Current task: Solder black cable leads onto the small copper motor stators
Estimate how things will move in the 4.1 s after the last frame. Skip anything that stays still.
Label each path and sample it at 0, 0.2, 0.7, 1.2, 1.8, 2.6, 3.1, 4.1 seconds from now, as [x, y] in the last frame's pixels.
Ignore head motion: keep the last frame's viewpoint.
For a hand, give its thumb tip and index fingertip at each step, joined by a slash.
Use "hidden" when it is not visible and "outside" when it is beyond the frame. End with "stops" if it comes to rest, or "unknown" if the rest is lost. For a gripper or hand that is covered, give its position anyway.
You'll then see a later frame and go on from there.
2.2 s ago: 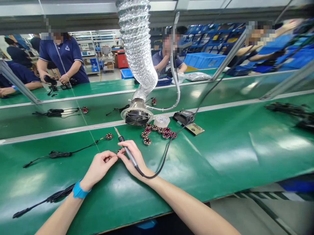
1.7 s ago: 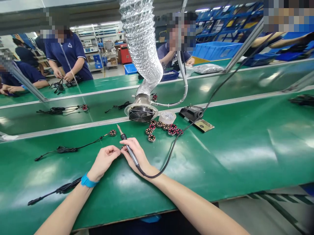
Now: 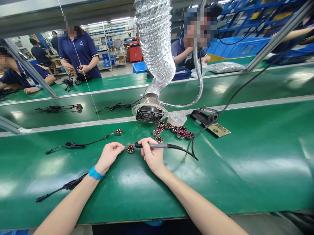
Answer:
grey soldering iron: [152, 146] [148, 146] [133, 146] [133, 146] [140, 145] [149, 148] [152, 146] [152, 146]
right hand: [143, 140]/[139, 145] [139, 140]/[135, 142] [129, 147]/[123, 139] [130, 148]/[123, 139] [134, 142]/[130, 137] [140, 144]/[135, 149] [143, 142]/[138, 147] [144, 142]/[139, 147]

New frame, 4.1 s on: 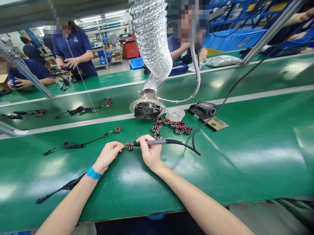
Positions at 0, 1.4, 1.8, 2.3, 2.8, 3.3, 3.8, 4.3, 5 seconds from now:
grey soldering iron: [151, 142] [131, 145] [132, 145] [131, 146] [135, 146] [149, 151] [148, 150] [146, 145] [134, 144]
right hand: [142, 138]/[137, 143] [128, 146]/[121, 139] [129, 147]/[123, 139] [128, 148]/[121, 141] [131, 147]/[125, 139] [140, 145]/[136, 150] [138, 146]/[134, 150] [138, 141]/[134, 140] [130, 149]/[126, 136]

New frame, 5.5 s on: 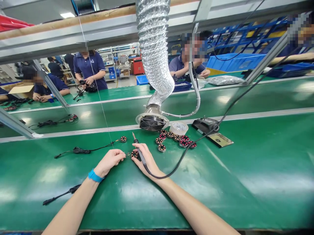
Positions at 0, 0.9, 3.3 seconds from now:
grey soldering iron: [139, 151] [136, 156] [153, 149]
right hand: [135, 157]/[133, 146] [133, 158]/[127, 151] [151, 146]/[146, 139]

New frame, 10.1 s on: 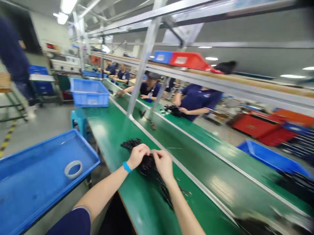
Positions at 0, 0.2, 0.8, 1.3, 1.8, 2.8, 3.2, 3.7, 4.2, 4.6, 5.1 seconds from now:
bundle of black cables: [150, 168] [149, 168] [146, 167] [148, 173] [149, 168] [143, 157] [146, 161] [146, 161] [146, 161] [146, 161] [146, 164]
clear plastic tie strip: [151, 152] [145, 151] [146, 149] [158, 149] [159, 143] [132, 142] [180, 142] [233, 143] [219, 139] [209, 141] [209, 141]
left hand: [146, 147]/[146, 156] [145, 146]/[145, 156] [139, 151]/[139, 146] [151, 154]/[148, 154] [151, 144]/[149, 149] [127, 143]/[125, 144] [158, 88]/[154, 92] [191, 83]/[184, 87] [196, 107]/[191, 108] [175, 140]/[174, 136] [166, 159]/[159, 152]
right hand: [153, 151]/[150, 153] [153, 148]/[152, 152] [161, 140]/[160, 144] [171, 137]/[169, 141] [157, 145]/[155, 141] [154, 168]/[162, 160] [146, 185]/[150, 172] [142, 191]/[141, 181] [135, 181]/[135, 181] [135, 185]/[137, 184] [143, 190]/[142, 182]

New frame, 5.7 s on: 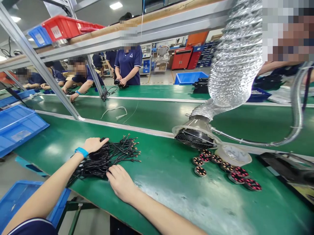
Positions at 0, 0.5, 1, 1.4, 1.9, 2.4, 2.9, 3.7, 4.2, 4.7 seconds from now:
bundle of black cables: [102, 159] [98, 164] [98, 164] [98, 163] [96, 167] [97, 168] [98, 165] [98, 166] stops
left hand: [109, 139]/[99, 146] [103, 141]/[97, 146] [110, 147]/[112, 147] [110, 145]/[112, 146] [110, 149]/[112, 150] [109, 150]/[112, 149] [110, 137]/[110, 137] [114, 144]/[111, 146] [121, 153]/[119, 156] [124, 150]/[122, 152]
right hand: [111, 179]/[106, 175] [111, 179]/[107, 175] [111, 179]/[106, 176] [111, 178]/[108, 176] [114, 174]/[107, 163] [114, 173]/[106, 161] [114, 175]/[107, 161] [113, 176]/[109, 164] [111, 177]/[107, 170] [111, 178]/[109, 172]

